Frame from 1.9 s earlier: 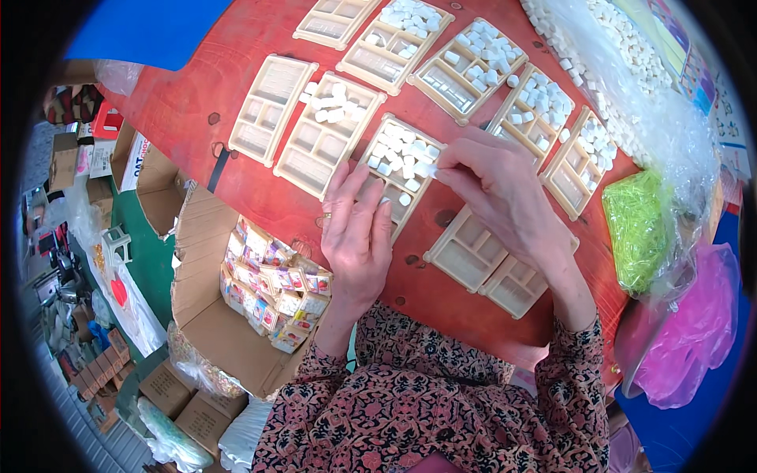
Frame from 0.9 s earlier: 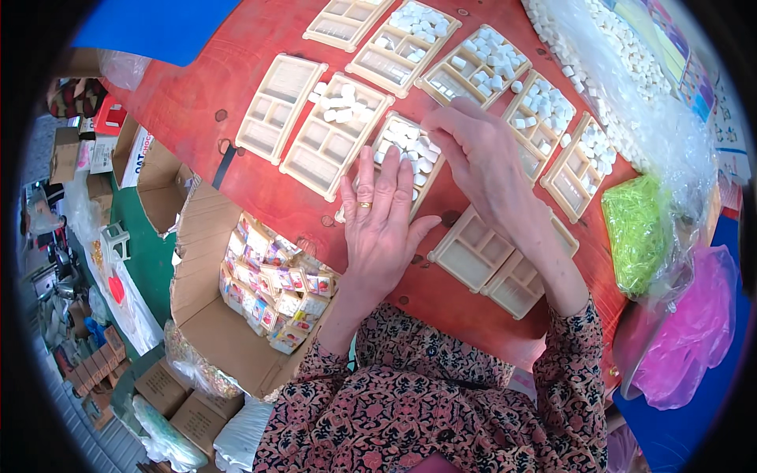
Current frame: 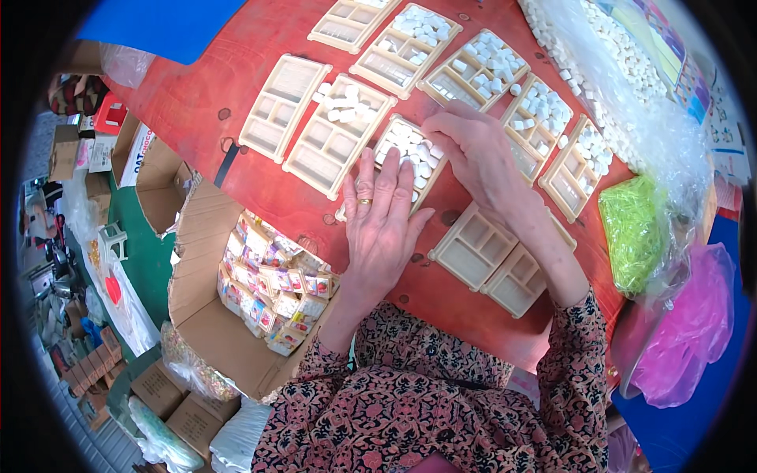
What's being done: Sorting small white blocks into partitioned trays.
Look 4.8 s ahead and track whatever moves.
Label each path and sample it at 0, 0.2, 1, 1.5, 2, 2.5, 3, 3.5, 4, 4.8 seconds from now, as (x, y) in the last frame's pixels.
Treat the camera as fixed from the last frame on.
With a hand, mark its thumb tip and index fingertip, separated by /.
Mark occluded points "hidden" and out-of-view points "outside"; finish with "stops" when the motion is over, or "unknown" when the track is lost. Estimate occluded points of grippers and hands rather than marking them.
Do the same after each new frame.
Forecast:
right hand: (439, 145)/(432, 137) (438, 151)/(435, 144) (421, 165)/(418, 152) (425, 148)/(420, 131) (420, 156)/(411, 135) stops

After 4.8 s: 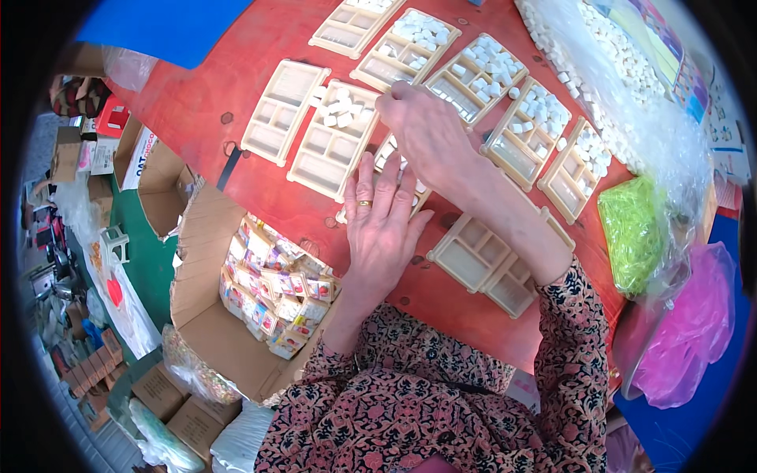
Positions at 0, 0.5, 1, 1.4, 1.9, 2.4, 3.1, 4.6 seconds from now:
handful of small white blocks: hidden hidden hidden hidden hidden hidden (645, 74) (353, 71)
left hand: (425, 213)/(411, 167) (420, 218)/(404, 173) (416, 222)/(400, 179) (414, 222)/(398, 178) (424, 232)/(404, 181) (406, 179)/(387, 136) (410, 199)/(407, 160) (217, 107)/(273, 86)
right hand: (394, 119)/(397, 113) (390, 121)/(387, 116) (407, 141)/(410, 141) (408, 149)/(410, 150) (629, 45)/(624, 40) (636, 69)/(633, 68) (653, 62)/(650, 71) (316, 50)/(306, 57)

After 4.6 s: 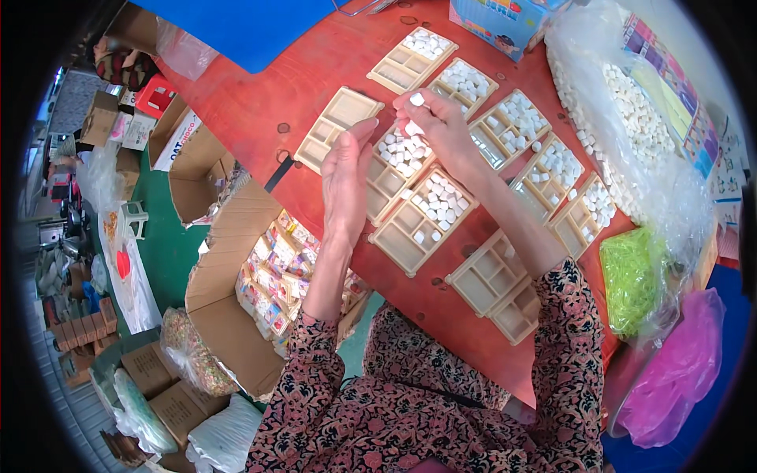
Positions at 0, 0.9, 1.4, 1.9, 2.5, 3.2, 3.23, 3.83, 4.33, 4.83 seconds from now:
handful of small white blocks: (415, 115) (371, 87) (353, 106) (353, 106) (353, 106) (353, 106) (353, 106) (353, 106) (353, 106) hidden
handful of small white blocks: hidden hidden hidden hidden hidden hidden hidden (640, 115) (421, 63) (319, 99)
left hand: (342, 129)/(370, 121) (339, 129)/(329, 110) (334, 120)/(326, 103) (342, 120)/(341, 109) (356, 133)/(352, 108) (447, 187)/(449, 122) (448, 186)/(450, 122) (421, 180)/(417, 118) (330, 146)/(299, 114) (317, 143)/(292, 115)
right hand: (404, 104)/(394, 105) (352, 81)/(347, 77) (367, 92)/(364, 87) (376, 117)/(375, 112) (584, 52)/(587, 44) (621, 112)/(618, 101) (621, 112)/(617, 101) (636, 94)/(635, 95) (422, 46)/(417, 50) (315, 107)/(311, 87)

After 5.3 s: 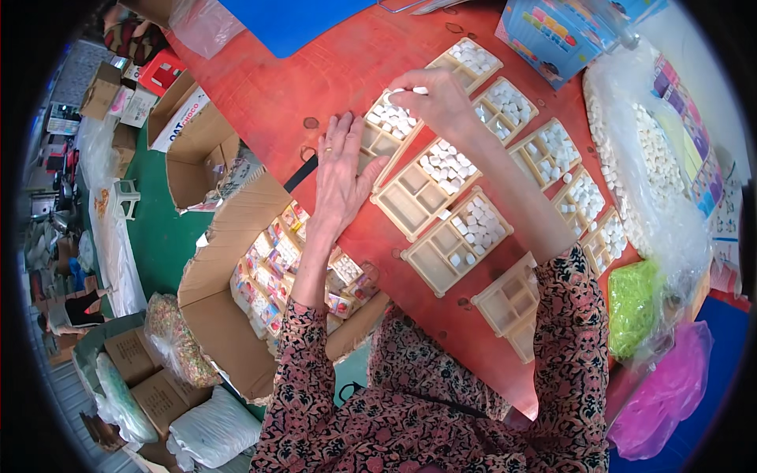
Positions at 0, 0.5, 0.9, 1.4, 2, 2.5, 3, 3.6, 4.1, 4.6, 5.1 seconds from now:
handful of small white blocks: (402, 99) (400, 118) hidden hidden hidden hidden hidden hidden hidden hidden hidden
small white block: hidden hidden hidden hidden hidden hidden hidden (606, 209) (593, 195) (419, 118) hidden
right hand: (396, 102)/(395, 90) (393, 122)/(392, 111) (404, 116)/(398, 101) (408, 107)/(411, 104) (715, 153)/(715, 147) (679, 180)/(685, 171) (618, 225)/(620, 212) (609, 212)/(609, 210) (599, 194)/(594, 188) (422, 118)/(421, 114) (411, 119)/(412, 114)

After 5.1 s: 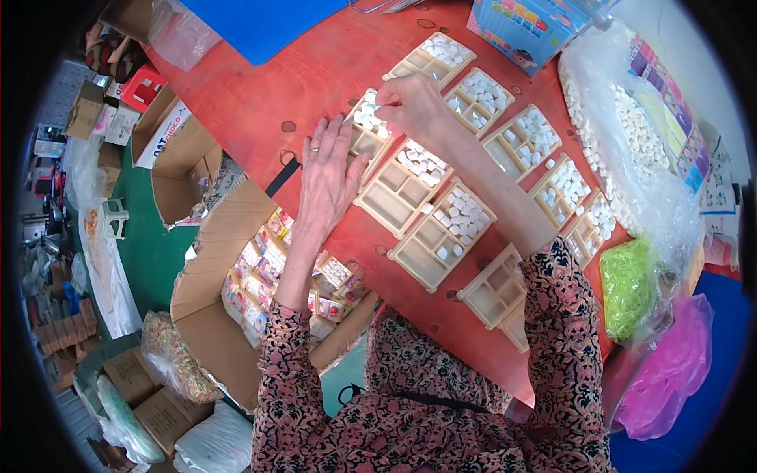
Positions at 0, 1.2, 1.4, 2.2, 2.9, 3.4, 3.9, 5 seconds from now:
left hand: (367, 155)/(348, 121) (405, 157)/(392, 108) (402, 159)/(393, 111) (418, 161)/(413, 113) (422, 155)/(422, 110) (504, 125)/(498, 84) (514, 123)/(505, 81) (524, 137)/(517, 101)
right hand: (383, 110)/(384, 105) (475, 95)/(471, 93) (471, 96)/(470, 94) (439, 102)/(441, 104) (505, 91)/(505, 86) (527, 93)/(525, 87) (520, 92)/(516, 90) (526, 117)/(523, 92)

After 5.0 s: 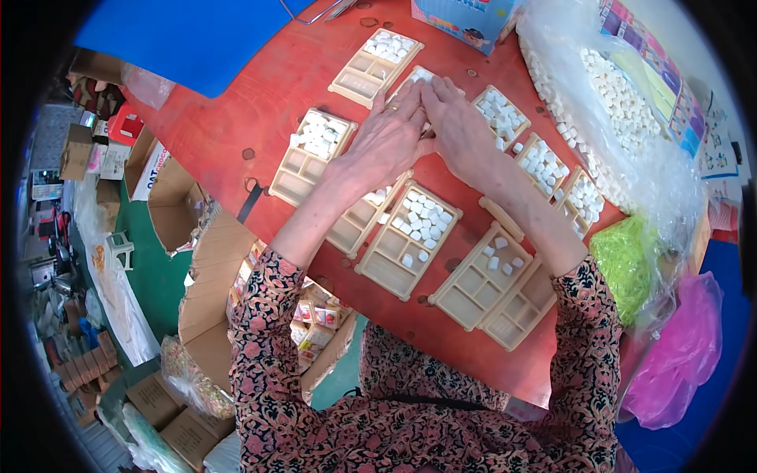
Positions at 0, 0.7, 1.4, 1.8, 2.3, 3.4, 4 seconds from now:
beige partitioned tray: (408, 112) (420, 124) (429, 138) (425, 130) (415, 127) (408, 134) hidden
left hand: (435, 140)/(425, 100) (433, 145)/(427, 109) (437, 156)/(437, 114) (450, 159)/(439, 118) (452, 154)/(440, 105) (441, 165)/(422, 110) unknown
right hand: (437, 116)/(425, 90) (448, 155)/(439, 119) (463, 164)/(450, 129) (478, 110)/(467, 101) (448, 78)/(442, 72) (438, 116)/(425, 107) (453, 97)/(446, 89)

